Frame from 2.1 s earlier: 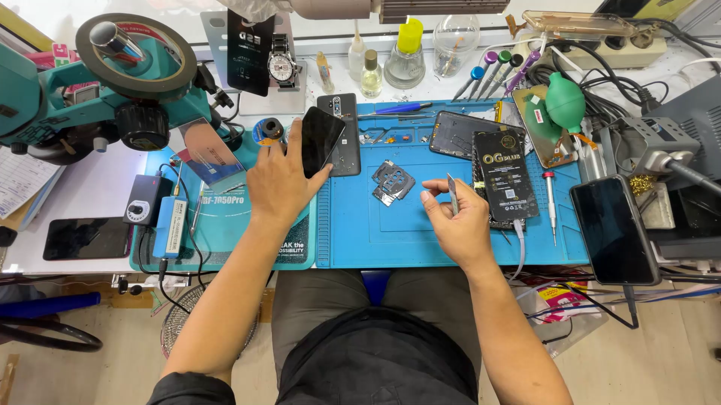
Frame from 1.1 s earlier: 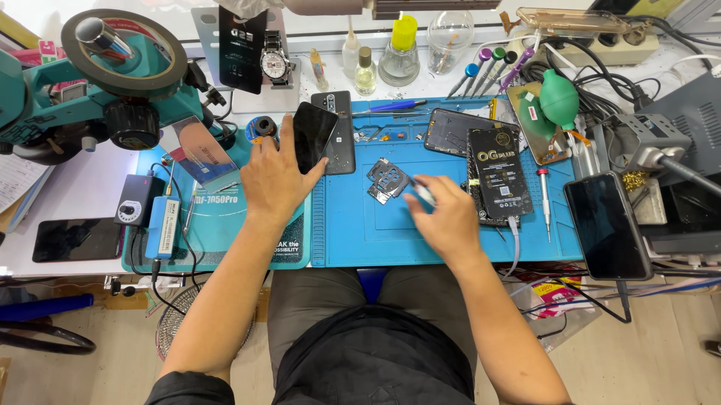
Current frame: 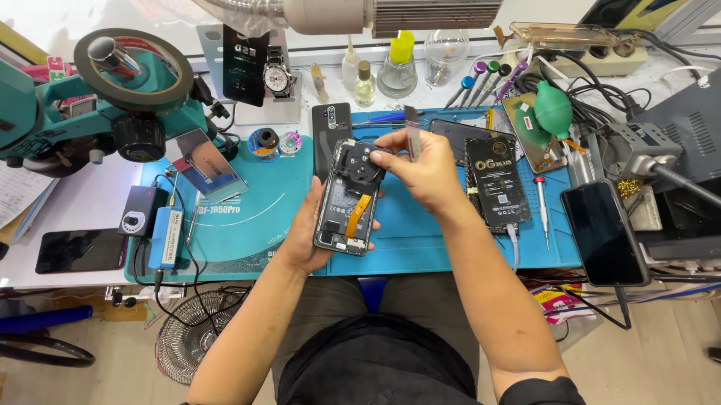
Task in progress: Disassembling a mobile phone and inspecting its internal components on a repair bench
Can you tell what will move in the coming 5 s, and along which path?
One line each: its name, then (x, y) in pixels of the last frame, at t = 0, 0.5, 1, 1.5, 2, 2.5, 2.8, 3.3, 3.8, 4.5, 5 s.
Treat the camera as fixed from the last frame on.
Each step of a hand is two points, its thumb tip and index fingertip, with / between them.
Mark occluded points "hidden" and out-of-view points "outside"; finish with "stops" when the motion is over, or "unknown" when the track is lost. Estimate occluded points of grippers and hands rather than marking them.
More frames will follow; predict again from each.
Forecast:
black phone with open back: (350, 197) (342, 184) (312, 155) (306, 159) (302, 159) (303, 160) (303, 163) (297, 168) stops
flat metal pry tool: (412, 133) (387, 136) (349, 108) (334, 119) (336, 119) (419, 168) (436, 169) stops
phone with OG Plus screen film: (498, 180) (498, 180) (498, 180) (498, 180) (498, 180) (498, 180) (497, 177) (496, 179) (446, 200) (438, 204) (438, 204)
white charging cable: (516, 252) (516, 252) (516, 252) (516, 252) (516, 252) (516, 252) (517, 252) (519, 253) (469, 280) (446, 283) (446, 284)
left hand: (317, 178)/(359, 171) (339, 186)/(347, 163) (315, 180)/(314, 137) (318, 180)/(308, 145) (317, 176)/(300, 147) (319, 178)/(301, 147) (322, 179)/(300, 145) (375, 202)/(364, 163) (465, 259)/(443, 180) (457, 248)/(436, 175) (456, 247)/(436, 175)
right hand: (372, 156)/(378, 140) (364, 145)/(363, 137) (350, 128)/(334, 126) (335, 132)/(330, 140) (328, 126)/(329, 134) (418, 182)/(421, 162) (477, 192)/(519, 161) (491, 184)/(520, 163) (450, 213)/(464, 192) (457, 213)/(454, 213) (455, 211)/(453, 213)

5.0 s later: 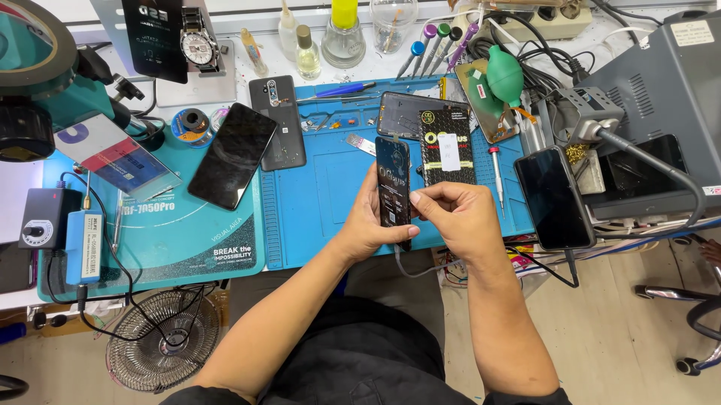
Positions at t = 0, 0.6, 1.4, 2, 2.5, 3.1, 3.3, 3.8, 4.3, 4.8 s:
phone with OG Plus screen film: (393, 188) (400, 184) (360, 240) (374, 218) (372, 207) (392, 174) (381, 171) (388, 176) (401, 179) (401, 173)
white charging cable: (407, 273) (413, 268) (415, 281) (417, 290) (417, 281) (406, 276) (395, 274) (392, 275) (401, 277) (398, 274)
left hand: (416, 229)/(391, 154) (355, 181)/(377, 141) (331, 293)/(364, 145) (387, 186)/(358, 139) (391, 173)/(351, 129) (352, 171)/(401, 163) (347, 167)/(399, 162) (345, 168)/(410, 164) (354, 168)/(421, 169) (348, 165)/(420, 164)
right hand: (413, 193)/(411, 194) (433, 177)/(425, 168) (370, 272)/(373, 265) (400, 214)/(391, 216) (396, 212)/(395, 199) (426, 179)/(426, 169) (400, 275)/(389, 218) (467, 221)/(452, 154) (495, 177)/(502, 105) (435, 275)/(412, 223)

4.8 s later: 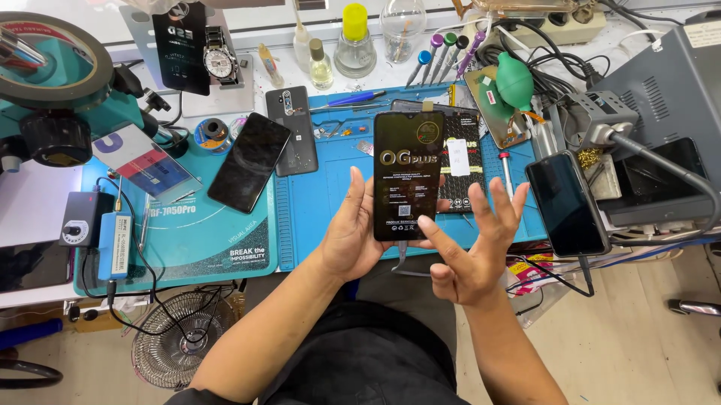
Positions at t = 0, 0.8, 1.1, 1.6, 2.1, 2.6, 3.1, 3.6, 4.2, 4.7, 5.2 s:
phone with OG Plus screen film: (407, 175) (409, 176) (419, 183) (409, 175) (410, 172) (421, 187) (402, 166) (422, 183) (402, 162) (408, 163) (396, 158)
left hand: (356, 168)/(427, 167) (356, 172)/(429, 166) (368, 175)/(430, 174) (357, 168)/(423, 163) (354, 166)/(426, 163) (368, 179)/(426, 184) (346, 164)/(419, 156) (363, 178)/(429, 179) (343, 164)/(420, 150) (350, 166)/(420, 151) (336, 161)/(413, 147)
right hand: (440, 275)/(419, 225) (457, 275)/(433, 228) (453, 225)/(456, 149) (455, 266)/(430, 200) (463, 277)/(439, 218) (420, 213)/(427, 128) (430, 295)/(407, 240) (423, 220)/(439, 129) (444, 296)/(422, 236) (441, 247)/(417, 182) (434, 277)/(408, 222)

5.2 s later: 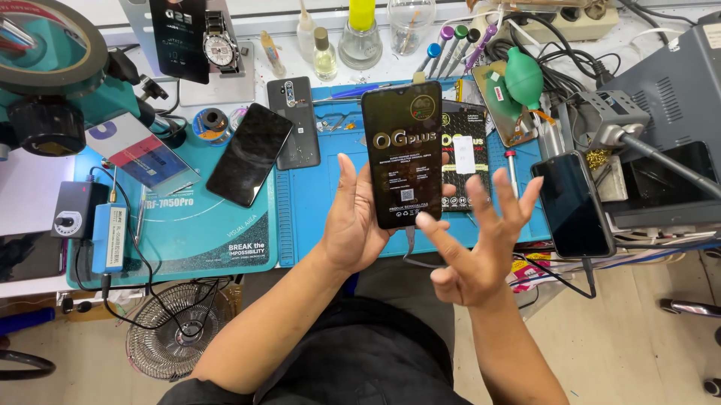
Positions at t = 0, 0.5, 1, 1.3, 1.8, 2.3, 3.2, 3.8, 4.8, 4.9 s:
phone with OG Plus screen film: (404, 155) (418, 170) (414, 162) (391, 159) (384, 148) (402, 156) (406, 162) (407, 161) (414, 166) (414, 166)
white charging cable: (411, 262) (413, 268) (416, 265) (420, 260) (424, 250) (426, 253) (420, 257) stops
left hand: (343, 157)/(423, 145) (355, 169)/(432, 156) (356, 165)/(436, 148) (398, 173)/(399, 153) (394, 168)/(397, 143) (409, 177)/(418, 152) (360, 164)/(428, 150) (357, 161)/(422, 149) (361, 164)/(430, 159) (361, 163)/(430, 159)
right hand: (441, 280)/(415, 222) (492, 229)/(485, 150) (480, 254)/(467, 192) (455, 207)/(451, 181) (439, 208)/(433, 191) (445, 212)/(436, 207) (442, 223)/(436, 219) (441, 223)/(434, 220) stops

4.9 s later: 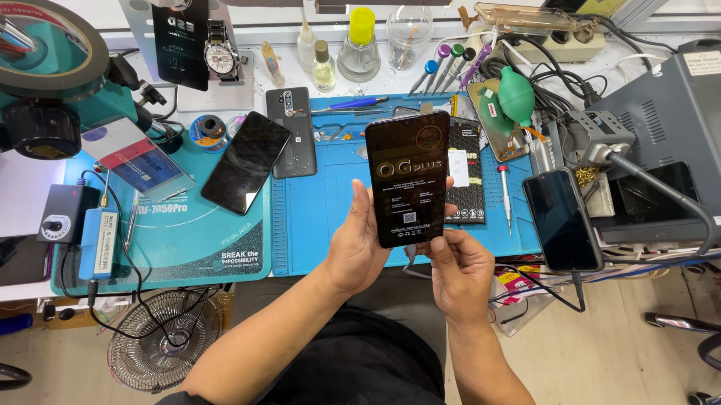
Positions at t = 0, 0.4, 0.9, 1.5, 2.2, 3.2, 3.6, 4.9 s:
phone with OG Plus screen film: (409, 179) (404, 180) (414, 197) (407, 179) (400, 173) (387, 176) (381, 174) (394, 193)
white charging cable: (411, 271) (406, 272) (413, 281) (408, 275) (407, 278) (391, 279) (384, 279) (382, 278)
left hand: (357, 176)/(426, 173) (364, 174)/(430, 176) (377, 197)/(419, 185) (363, 183)/(429, 177) (361, 182)/(405, 155) (358, 186)/(378, 172) (354, 182)/(384, 172) (356, 207)/(410, 195)
right hand: (437, 241)/(427, 238) (426, 240)/(421, 237) (408, 221)/(427, 137) (445, 284)/(420, 216) (444, 271)/(419, 206) (356, 276)/(352, 226) (414, 264)/(409, 227) (444, 211)/(442, 151)

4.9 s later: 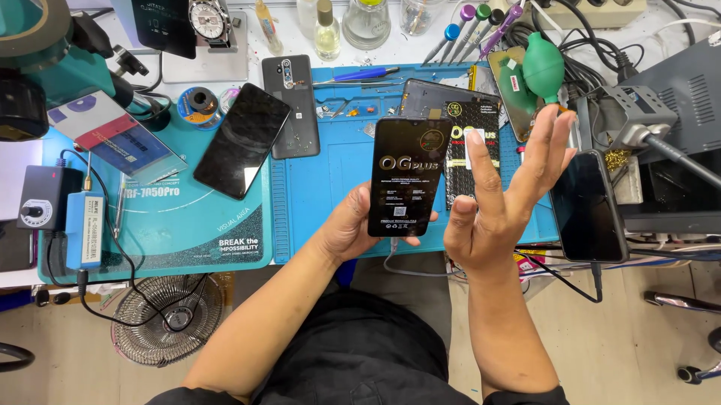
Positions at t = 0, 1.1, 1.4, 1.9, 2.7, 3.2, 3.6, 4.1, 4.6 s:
phone with OG Plus screen film: (406, 178) (404, 175) (404, 179) (403, 177) (394, 163) (395, 164) (395, 163) (402, 168) (400, 167)
left hand: (364, 195)/(422, 179) (360, 192)/(419, 178) (363, 195)/(420, 188) (363, 194)/(418, 187) (352, 184)/(411, 168) (353, 186)/(410, 169) (354, 185)/(410, 166) (360, 187)/(414, 170) (364, 177)/(400, 170)
right hand: (468, 203)/(465, 132) (442, 242)/(422, 181) (406, 191)/(409, 109) (410, 199)/(415, 118) (425, 285)/(405, 239) (406, 283)/(388, 234) (430, 240)/(421, 176) (451, 182)/(451, 107) (479, 218)/(475, 165)

